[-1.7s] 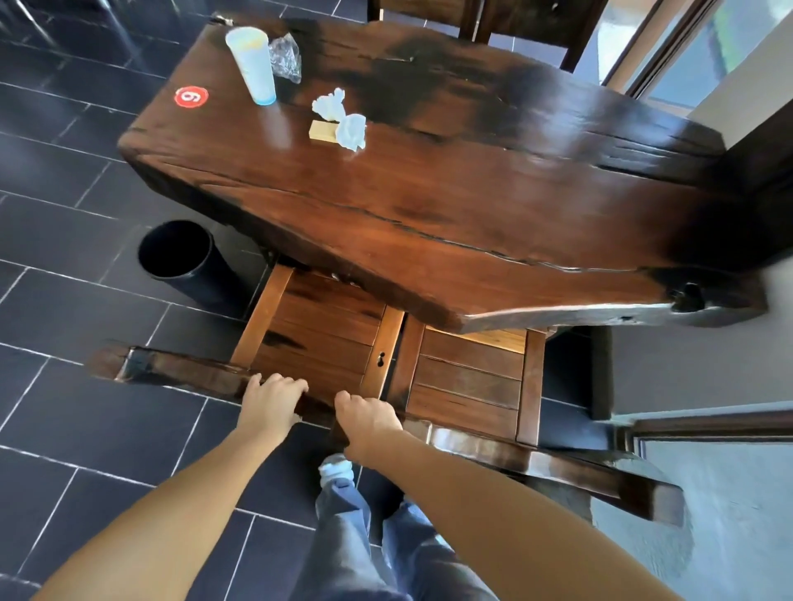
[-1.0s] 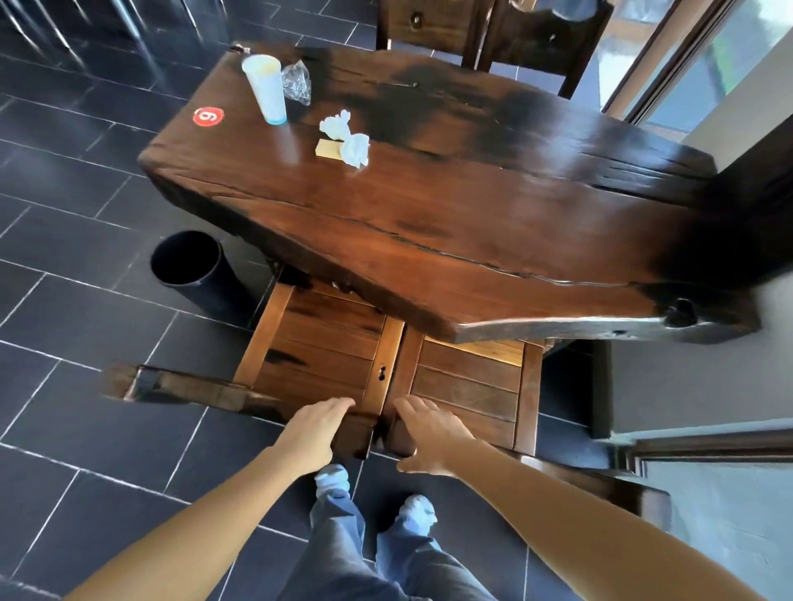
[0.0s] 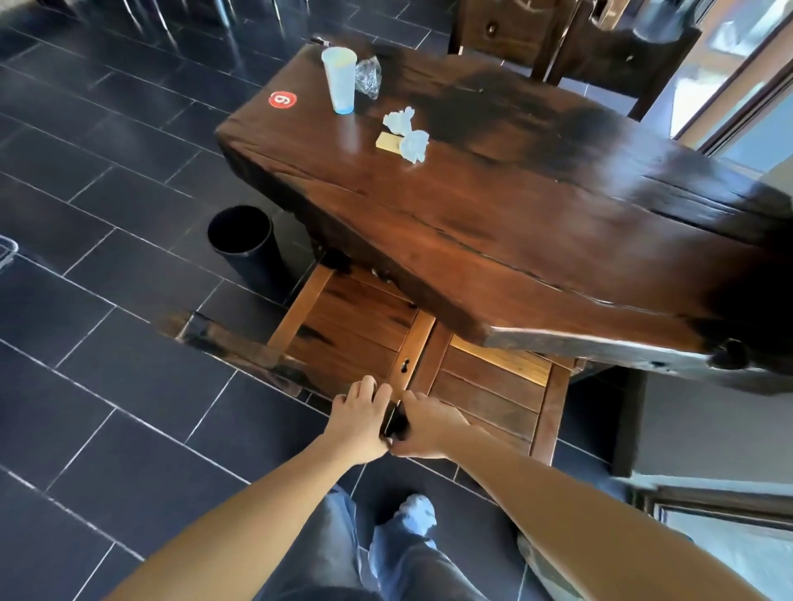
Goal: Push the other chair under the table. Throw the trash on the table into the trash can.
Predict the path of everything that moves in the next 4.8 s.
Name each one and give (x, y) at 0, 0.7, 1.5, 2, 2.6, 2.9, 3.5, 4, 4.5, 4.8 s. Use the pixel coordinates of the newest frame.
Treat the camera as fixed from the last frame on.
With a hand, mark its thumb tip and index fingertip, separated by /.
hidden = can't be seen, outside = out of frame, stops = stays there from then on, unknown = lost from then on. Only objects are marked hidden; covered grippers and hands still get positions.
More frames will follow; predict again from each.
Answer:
dark wooden chair: (328, 341) (335, 319) stops
clear crumpled plastic wrapper: (368, 78) (368, 78) (368, 78) (368, 78) (368, 78) (368, 78) (368, 78) (368, 86) (352, 72) (317, 78)
crumpled white tissue: (399, 120) (399, 120) (399, 120) (399, 120) (399, 120) (399, 120) (399, 120) (399, 120) (382, 123) (328, 122)
left hand: (385, 440)/(385, 393) (52, 282)/(13, 235) outside (56, 8)/outside outside outside (330, 35)/(359, 26) (349, 84)/(374, 91) (361, 75)/(357, 72) (324, 77)/(323, 85)
right hand: (391, 446)/(404, 400) (97, 259)/(109, 214) (52, 98)/(61, 66) (115, 32)/(133, 7) (211, 26)/(234, 13) (264, 21)/(286, 11) (318, 75)/(334, 88) (380, 101)/(405, 101) (377, 121)/(377, 118) (324, 121)/(329, 117)

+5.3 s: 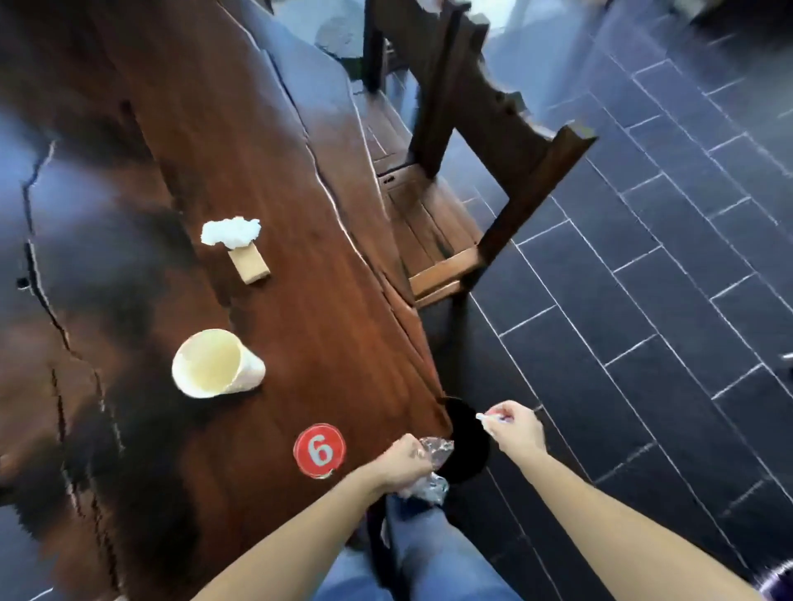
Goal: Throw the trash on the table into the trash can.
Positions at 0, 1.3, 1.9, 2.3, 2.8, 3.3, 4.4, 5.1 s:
clear crumpled plastic wrapper: (429, 468) (466, 418) hidden hidden hidden hidden hidden hidden
crumpled white tissue: (491, 421) (444, 435) stops
crumpled white tissue: (230, 232) (230, 232) (230, 232) (230, 232) (233, 231) (180, 314) (456, 479) (459, 429)
small tan cardboard box: (249, 263) (249, 263) (249, 263) (249, 263) (249, 263) (248, 290) (498, 470) (474, 444)
left hand: (430, 462)/(422, 462) (469, 438)/(445, 428) (490, 412)/(469, 361) (220, 251)/(173, 221) (222, 242)/(212, 205) (165, 315)/(165, 328) (456, 471)/(452, 475) (479, 462)/(460, 445)
right hand: (482, 422)/(485, 423) (497, 456)/(499, 453) (496, 409)/(500, 384) (326, 317)/(332, 283) (246, 280)/(270, 249) (255, 312)/(251, 275) (494, 473)/(498, 476) (503, 488)/(506, 478)

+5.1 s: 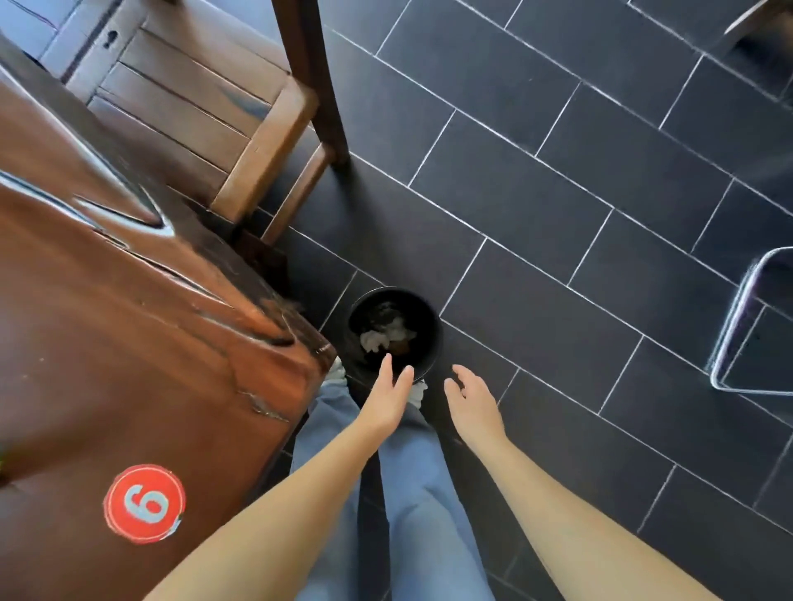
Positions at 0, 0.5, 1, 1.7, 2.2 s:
white paper cup: outside outside outside outside (355, 294)
left hand: (409, 366)/(387, 353) (315, 401)/(264, 338) outside outside (292, 308)/(290, 288)
right hand: (450, 378)/(454, 361) (281, 358)/(276, 297) outside (23, 449)/outside (416, 317)/(418, 283)

